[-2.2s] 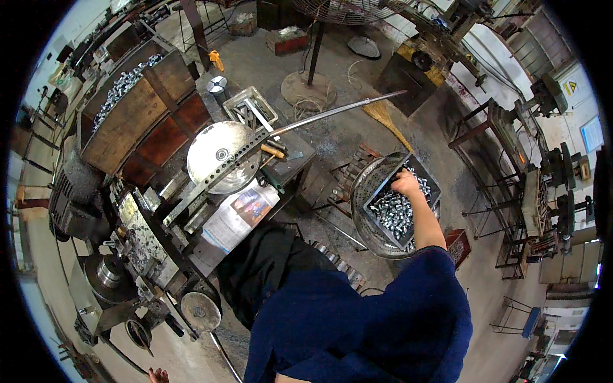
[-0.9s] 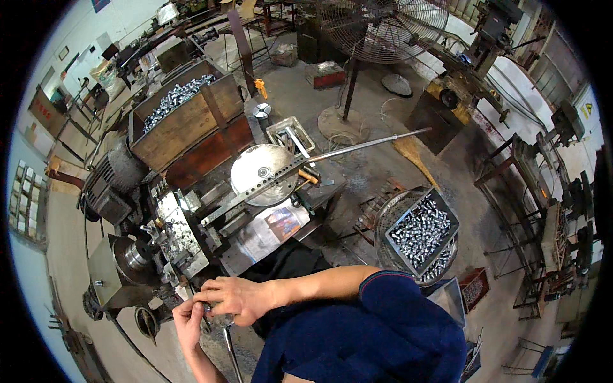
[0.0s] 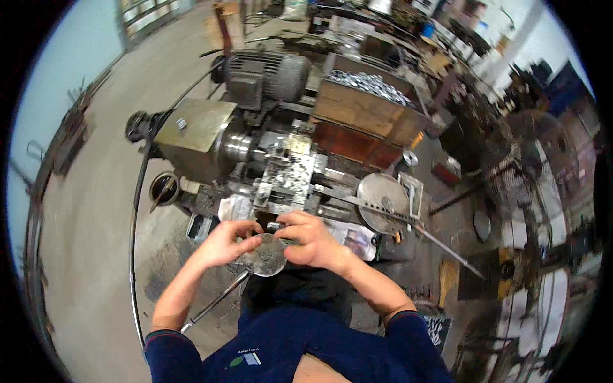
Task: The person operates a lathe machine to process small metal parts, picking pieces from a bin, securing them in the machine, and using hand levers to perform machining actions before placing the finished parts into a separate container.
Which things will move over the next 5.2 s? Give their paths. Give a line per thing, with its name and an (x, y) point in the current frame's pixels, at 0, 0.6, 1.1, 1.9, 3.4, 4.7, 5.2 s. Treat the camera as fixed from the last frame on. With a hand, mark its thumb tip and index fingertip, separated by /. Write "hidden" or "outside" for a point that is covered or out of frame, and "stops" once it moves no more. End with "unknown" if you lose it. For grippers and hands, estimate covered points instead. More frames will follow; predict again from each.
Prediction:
small shiny metal fitting: (274, 227) (257, 152) (256, 147) (258, 152) (258, 152) (258, 152) (252, 149)
long curved clamping lever: (132, 239) (133, 235) (136, 232) (115, 225) (115, 225) (115, 225) (114, 231)
steel feed lever with disc: (443, 246) (443, 246) (443, 246) (443, 246) (392, 276) (446, 249) (442, 247)
lathe tool slide block: (289, 172) (289, 172) (289, 172) (289, 172) (278, 179) (289, 179) (290, 175)
left hand: (257, 240)/(256, 235) (141, 248)/(132, 237) (138, 245)/(131, 241) (196, 235)/(192, 229) (180, 237)/(178, 233) (185, 240)/(182, 235) (110, 241)/(109, 246)
right hand: (289, 250)/(277, 234) (266, 166)/(267, 159) (255, 156)/(259, 151) (364, 200)/(362, 186) (391, 307)/(397, 307) (413, 224)/(422, 204) (259, 169)/(258, 161)

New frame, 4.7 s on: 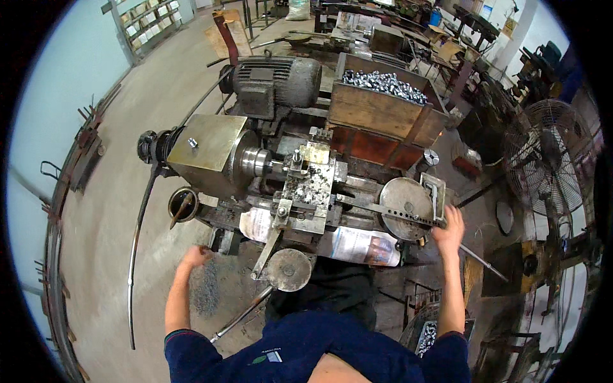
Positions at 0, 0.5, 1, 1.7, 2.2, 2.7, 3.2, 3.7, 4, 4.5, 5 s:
small shiny metal fitting: hidden hidden hidden hidden hidden hidden hidden hidden hidden (462, 316) (294, 230)
long curved clamping lever: (135, 239) (135, 248) (152, 235) (155, 233) (153, 220) (156, 199) stops
left hand: (207, 252)/(204, 247) (132, 258)/(131, 263) (159, 249)/(157, 247) (164, 246)/(162, 245) (153, 233)/(156, 235) (158, 225)/(159, 224) (157, 225)/(157, 225) (155, 227)/(156, 225) (155, 228)/(154, 226) (172, 232)/(162, 218) (300, 229)/(299, 226)
right hand: (436, 229)/(445, 208) (277, 183)/(276, 174) (279, 181)/(279, 173) (417, 188)/(418, 163) (467, 300)/(470, 301) (453, 330)/(456, 330) (451, 330)/(456, 326) (451, 328)/(458, 327) (450, 327)/(456, 326) (451, 317)/(464, 309) (327, 281)/(315, 259)

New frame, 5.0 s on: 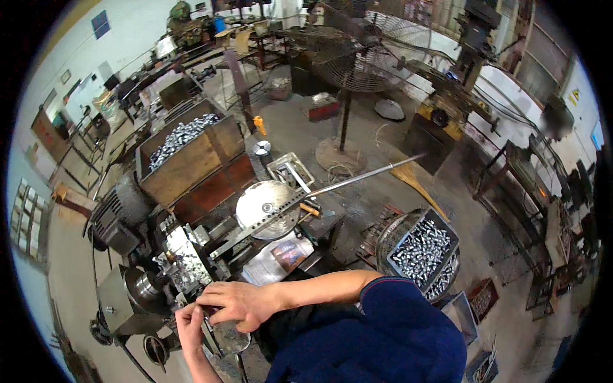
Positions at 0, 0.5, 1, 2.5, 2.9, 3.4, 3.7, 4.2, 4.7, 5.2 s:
small shiny metal fitting: (205, 309) (206, 296) (163, 279) (168, 274) stops
steel feed lever with disc: (362, 177) (362, 177) (362, 177) (362, 177) (365, 176) (366, 198) (354, 230) (350, 236) (359, 177) (353, 175)
lathe tool slide block: (189, 260) (189, 260) (189, 260) (189, 260) (189, 260) (205, 265) (198, 271) (197, 273) (214, 263) (214, 257)
left hand: (198, 309)/(200, 306) (191, 297)/(201, 299) (146, 345)/(146, 338) (177, 376)/(172, 375) (200, 361)/(196, 358) (214, 382)/(211, 380) (205, 374)/(203, 372) (200, 364)/(195, 362) (203, 352)/(196, 355) (208, 353)/(203, 357)
right hand: (243, 327)/(217, 321) (222, 321)/(202, 312) (178, 294)/(173, 289) (176, 275)/(165, 269) (295, 196)/(288, 186) (380, 208)/(383, 203) (375, 256)/(380, 248) (369, 261)/(376, 256) (366, 176)/(370, 171) (348, 179)/(347, 170)

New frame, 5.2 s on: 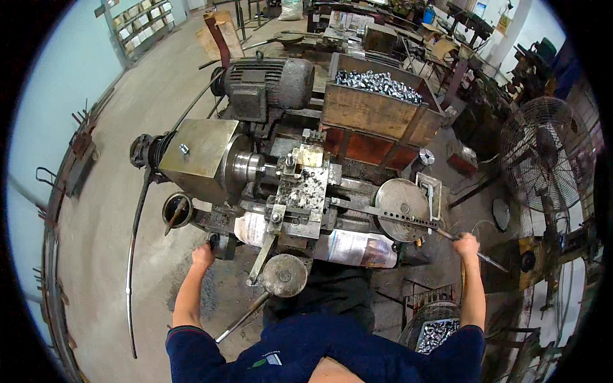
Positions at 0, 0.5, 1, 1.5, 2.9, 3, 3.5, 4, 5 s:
small shiny metal fitting: (270, 169) (264, 168) (257, 167) hidden hidden hidden hidden hidden hidden
small shiny metal fitting: hidden hidden hidden hidden hidden hidden (448, 327) (343, 245) (266, 168)
long curved clamping lever: (131, 247) (134, 233) (148, 247) (149, 236) (164, 215) (164, 215) (164, 215) (164, 215) (143, 226)
left hand: (216, 251)/(207, 249) (141, 232)/(138, 225) (160, 274)/(153, 278) (156, 256)/(155, 254) (166, 252)/(164, 245) (165, 253)/(163, 246) (157, 250)/(154, 244) (287, 229)/(296, 227) (155, 231)/(157, 234)
right hand: (457, 242)/(461, 234) (282, 192)/(277, 178) (266, 190)/(267, 183) (338, 119)/(336, 91) (437, 330)/(442, 328) (437, 329)/(442, 328) (450, 324)/(452, 324) (354, 284)/(346, 256) (276, 190)/(277, 179)

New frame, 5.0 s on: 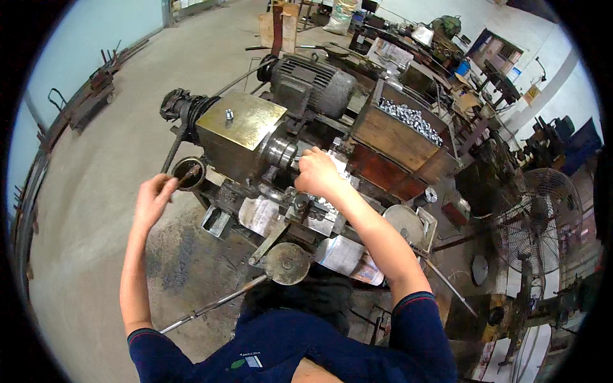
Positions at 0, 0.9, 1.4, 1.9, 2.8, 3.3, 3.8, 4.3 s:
long curved clamping lever: (164, 172) (151, 212) (126, 204) (133, 196) stops
steel feed lever with disc: (446, 282) (446, 282) (446, 282) (446, 282) (420, 296) (396, 298) (426, 288) (439, 275)
lathe tool slide block: (326, 196) (326, 196) (326, 196) (326, 196) (307, 193) (301, 187) (299, 193) (302, 194)
left hand: (174, 181)/(172, 186) (158, 224)/(147, 226) (125, 212)/(121, 211) (175, 208)/(170, 200) (176, 241)/(181, 239) (186, 225)/(189, 218) (205, 223)/(201, 214) (205, 225)/(200, 220)
right hand: (303, 182)/(305, 173) (298, 178)/(301, 171) (294, 171)/(296, 166) (345, 194)/(344, 177) (420, 314)/(426, 311) (385, 330)/(393, 327) (433, 302)/(437, 302) (441, 282)/(447, 278)

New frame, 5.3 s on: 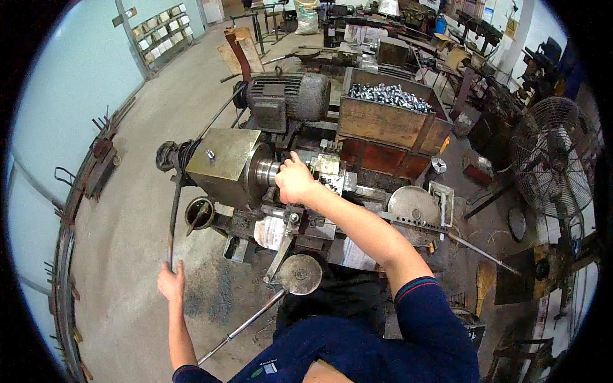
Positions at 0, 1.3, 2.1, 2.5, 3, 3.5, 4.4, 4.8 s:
small shiny metal fitting: hidden hidden hidden hidden (467, 330) (326, 236) (288, 181) (284, 174)
long curved clamping lever: (170, 249) (170, 207) (170, 207) (170, 207) (178, 221) (169, 269) (169, 269) (170, 261)
left hand: (175, 262)/(166, 266) (185, 244)/(182, 246) (182, 244)/(179, 245) (182, 243)/(179, 243) (172, 239)/(166, 231) (316, 229)/(335, 239) (219, 224)/(221, 221) (177, 273)/(170, 266)
right hand: (290, 194)/(288, 185) (476, 342)/(478, 342) (452, 343)/(456, 343) (455, 350)/(452, 354) (467, 326)/(465, 329) (342, 260)/(332, 247) (300, 199)/(297, 188) (284, 184)/(289, 178)

